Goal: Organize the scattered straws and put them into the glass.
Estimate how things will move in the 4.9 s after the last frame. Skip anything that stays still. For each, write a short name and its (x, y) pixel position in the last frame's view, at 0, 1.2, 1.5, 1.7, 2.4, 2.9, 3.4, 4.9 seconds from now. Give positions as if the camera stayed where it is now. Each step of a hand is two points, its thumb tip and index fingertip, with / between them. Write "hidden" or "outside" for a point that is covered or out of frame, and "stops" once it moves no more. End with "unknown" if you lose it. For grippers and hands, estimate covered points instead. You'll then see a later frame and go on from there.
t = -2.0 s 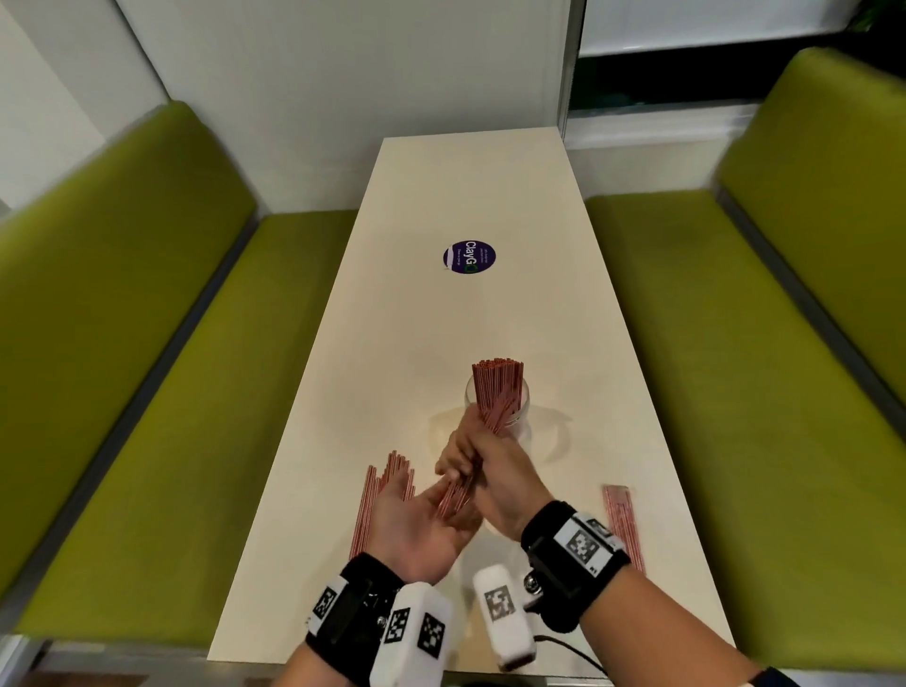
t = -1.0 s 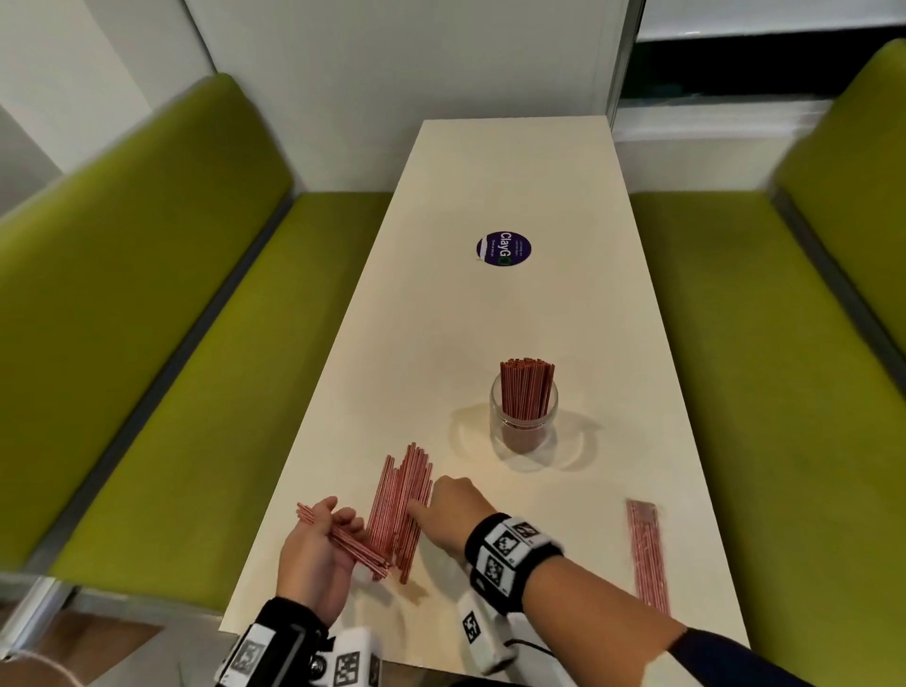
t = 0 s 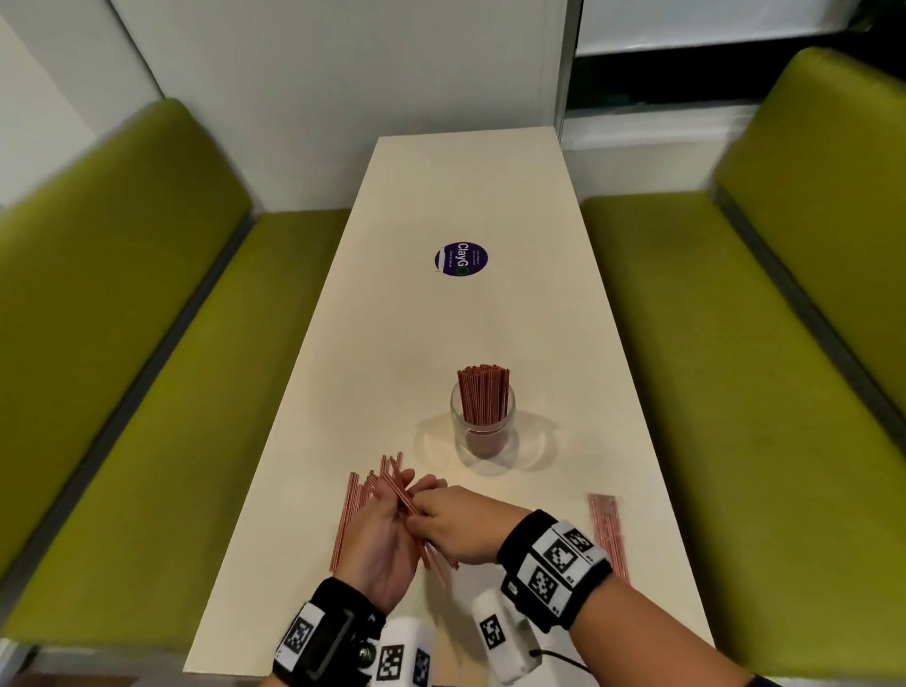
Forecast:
bunch of red straws: (412, 513) (447, 448) (441, 457) (449, 450) (463, 394) (483, 378) (479, 387) hidden
left hand: (389, 476)/(417, 474) (448, 427)/(457, 431) (408, 403)/(419, 406) (444, 421)/(452, 433) (452, 403)/(463, 403) (436, 420)/(443, 417) (445, 428)/(445, 424) (346, 488)/(369, 516)
right hand: (414, 518)/(418, 534) (461, 450)/(455, 467) (455, 456)/(441, 472) (454, 439)/(458, 466) (466, 374)/(467, 382) (481, 350)/(485, 375) (464, 372)/(478, 369) (358, 507)/(372, 506)

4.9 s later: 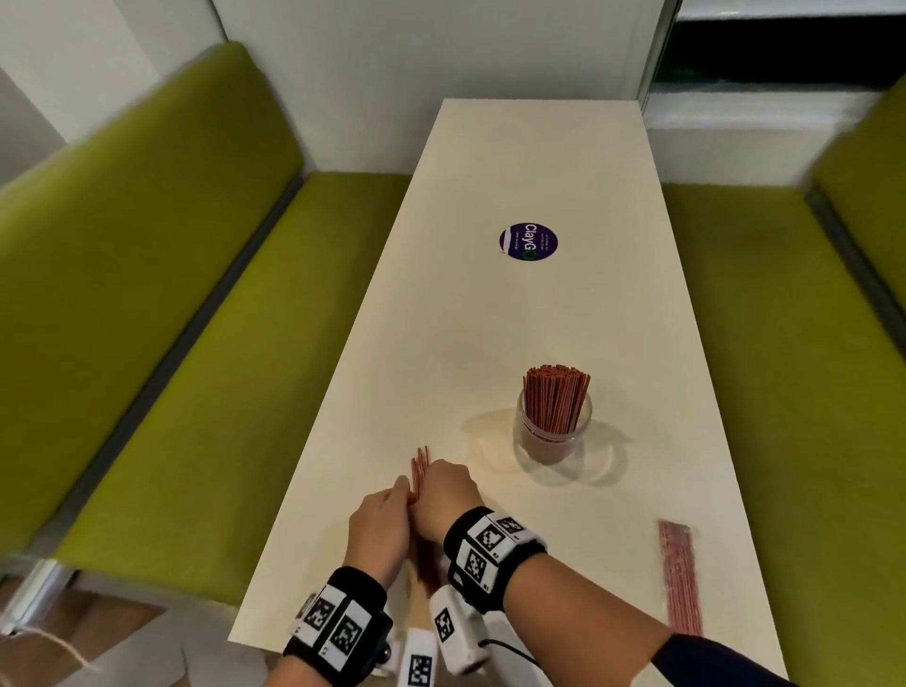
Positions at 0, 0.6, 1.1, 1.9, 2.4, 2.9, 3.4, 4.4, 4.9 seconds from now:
bunch of red straws: (420, 516) (433, 530) (428, 539) (431, 522) (456, 525) (542, 548) (617, 568) (664, 560) (670, 521)
left hand: (401, 479)/(422, 511) (387, 462)/(433, 492) (392, 485)/(400, 492) (384, 514)/(397, 522) (434, 521)/(424, 497) (424, 520)/(426, 505) (438, 509)/(438, 503) (528, 489)/(529, 506) (547, 507)/(552, 449)
right hand: (411, 500)/(424, 500) (435, 500)/(432, 489) (415, 509)/(431, 488) (438, 478)/(442, 476) (458, 463)/(468, 471) (490, 467)/(503, 484) (520, 472)/(530, 485) (532, 451)/(542, 467) (564, 419)/(535, 435)

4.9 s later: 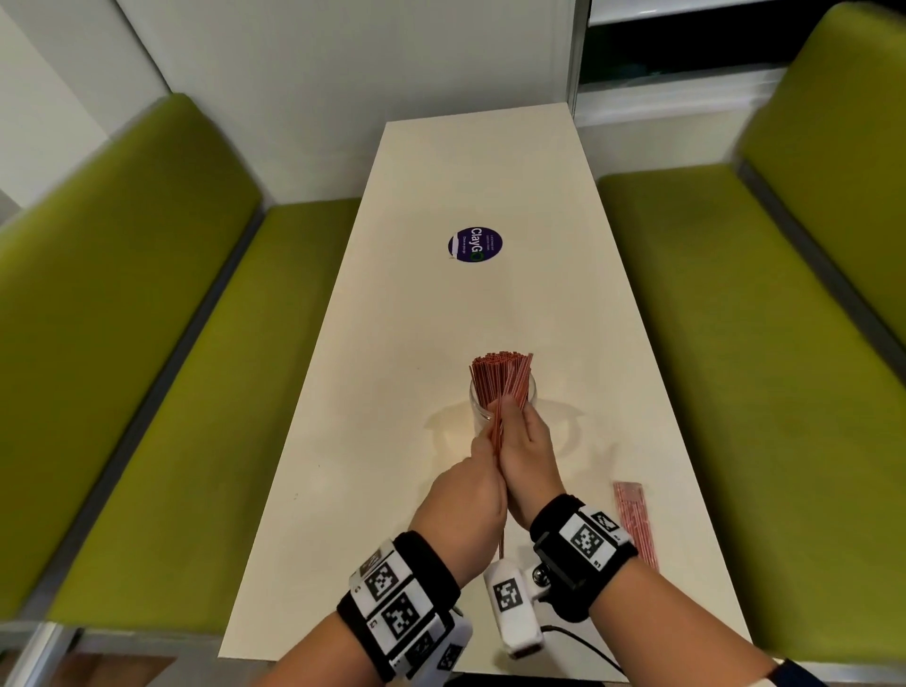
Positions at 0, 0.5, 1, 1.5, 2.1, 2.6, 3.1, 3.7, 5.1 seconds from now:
bunch of red straws: (507, 439) (520, 431) (546, 422) (571, 413) (558, 420) (530, 405) (500, 445) (506, 404) (513, 435)
left hand: (495, 479)/(496, 427) (515, 454)/(517, 453) (546, 507)/(534, 494) (547, 484)/(555, 507) (534, 478)/(554, 489) (519, 440)/(546, 437) (442, 333)/(473, 339) (462, 373)/(498, 380) (514, 427)/(526, 425)
right hand: (504, 398)/(483, 417) (497, 393)/(485, 408) (544, 372)/(538, 403) (568, 369)/(556, 402) (553, 368)/(541, 392) (493, 401)/(519, 442) (510, 448)/(528, 473) (484, 415)/(499, 447) (493, 456)/(507, 461)

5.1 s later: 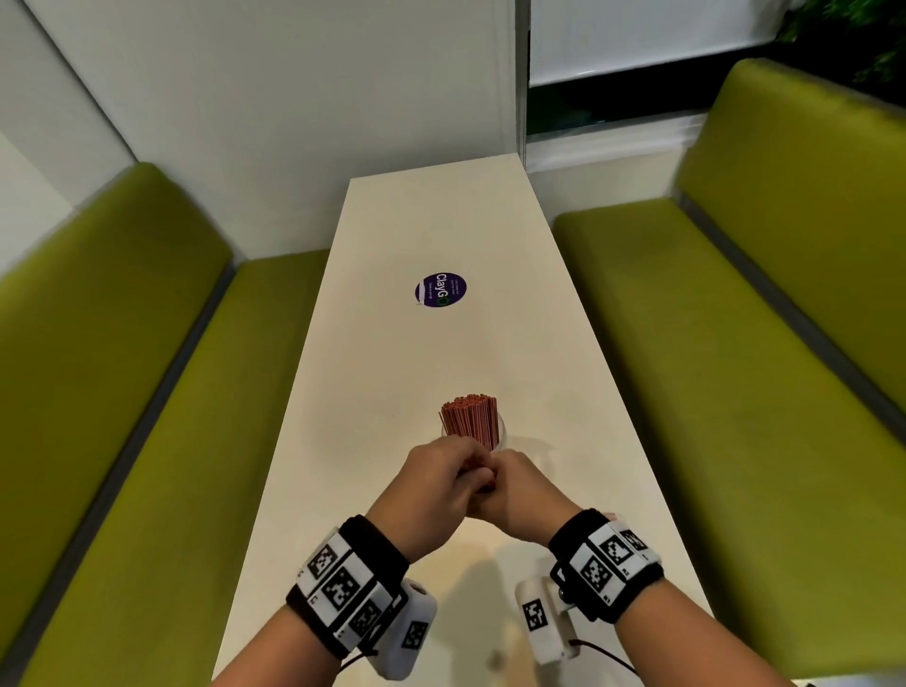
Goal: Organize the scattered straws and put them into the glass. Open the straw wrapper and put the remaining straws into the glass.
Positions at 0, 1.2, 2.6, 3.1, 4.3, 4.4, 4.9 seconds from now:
bunch of red straws: (481, 479) (475, 423) hidden hidden hidden hidden hidden
pack of red straws: (623, 537) (623, 537) (625, 566) (539, 588) (482, 560) (484, 560) (497, 557)
clear plastic straw wrapper: (610, 526) (610, 526) (605, 559) (528, 576) (491, 545) stops
left hand: (482, 471)/(493, 468) (470, 410)/(467, 408) (470, 459)/(471, 434) (525, 553)/(536, 557) (490, 576)/(500, 564) (493, 579)/(500, 558) (483, 542)/(492, 523)
right hand: (466, 501)/(478, 506) (556, 464)/(561, 468) (607, 559)/(614, 555) (521, 564)/(522, 540) (508, 494)/(507, 503) (510, 494)/(511, 501) (491, 526)/(495, 527)

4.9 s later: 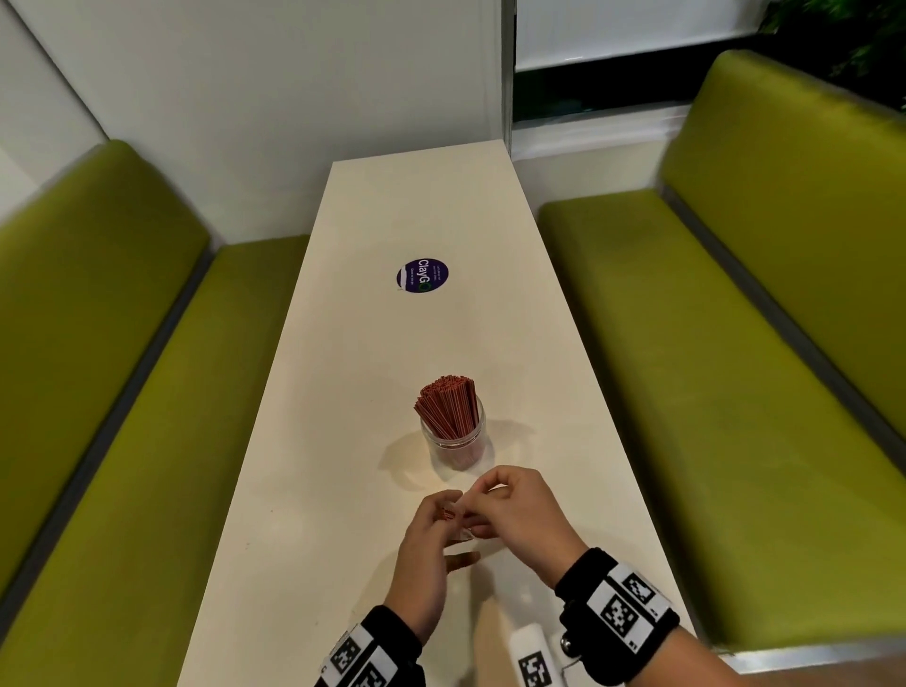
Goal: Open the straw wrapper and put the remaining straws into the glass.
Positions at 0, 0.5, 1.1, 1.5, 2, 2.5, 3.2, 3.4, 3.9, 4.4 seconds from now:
pack of red straws: (462, 530) (459, 536) (482, 494) (469, 488) (450, 483) (466, 478) (475, 482) (465, 463) (456, 404) (483, 401)
clear plastic straw wrapper: (463, 527) (460, 531) (482, 494) (465, 482) (462, 462) (496, 452) (584, 423) (611, 417) (619, 400) (629, 407)
left hand: (457, 521)/(467, 503) (444, 510)/(476, 514) (432, 504)/(452, 496) (430, 498)/(451, 488) (427, 490)/(436, 479) (435, 495)/(444, 482) (437, 487)/(443, 485) (421, 461)/(429, 460) (420, 384)/(426, 387) (470, 419)/(477, 408)
right hand: (464, 505)/(468, 506) (465, 503)/(470, 504) (518, 445)/(523, 465) (502, 453)/(508, 464) (489, 437)/(489, 446) (507, 420)/(509, 424) (606, 397)/(600, 408) (634, 401)/(628, 409) (645, 392)/(639, 403) (648, 398)/(641, 408)

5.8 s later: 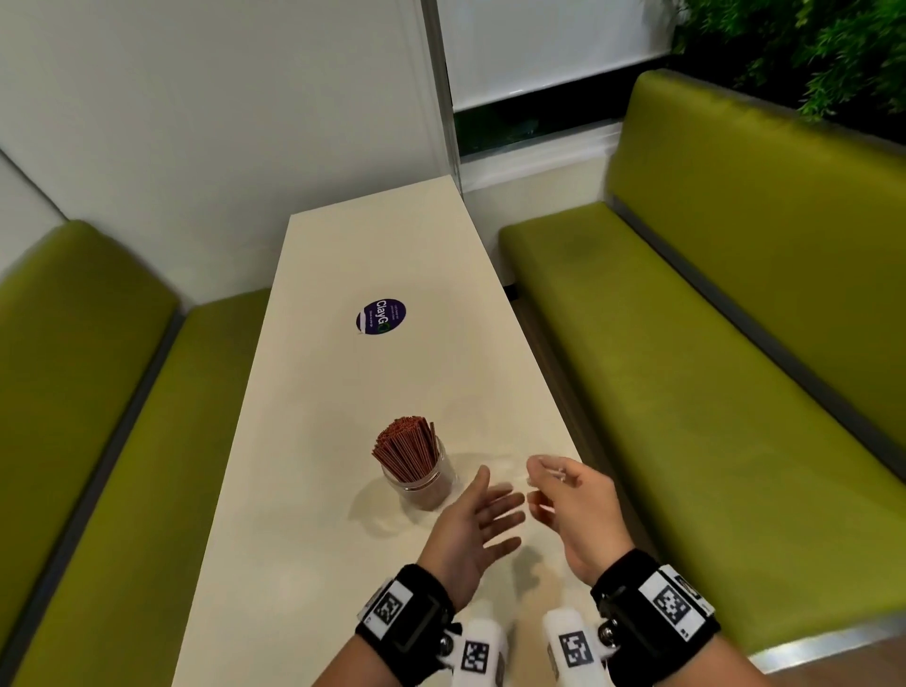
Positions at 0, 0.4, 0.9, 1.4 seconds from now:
clear plastic straw wrapper: (521, 479) (516, 540) (519, 541) (518, 533)
left hand: (492, 476)/(516, 497) (494, 488)/(498, 503) (498, 509)/(477, 488) (525, 567)/(505, 494)
right hand: (529, 465)/(528, 469) (532, 568)/(545, 562) (541, 575)/(568, 606) (530, 563)/(515, 496)

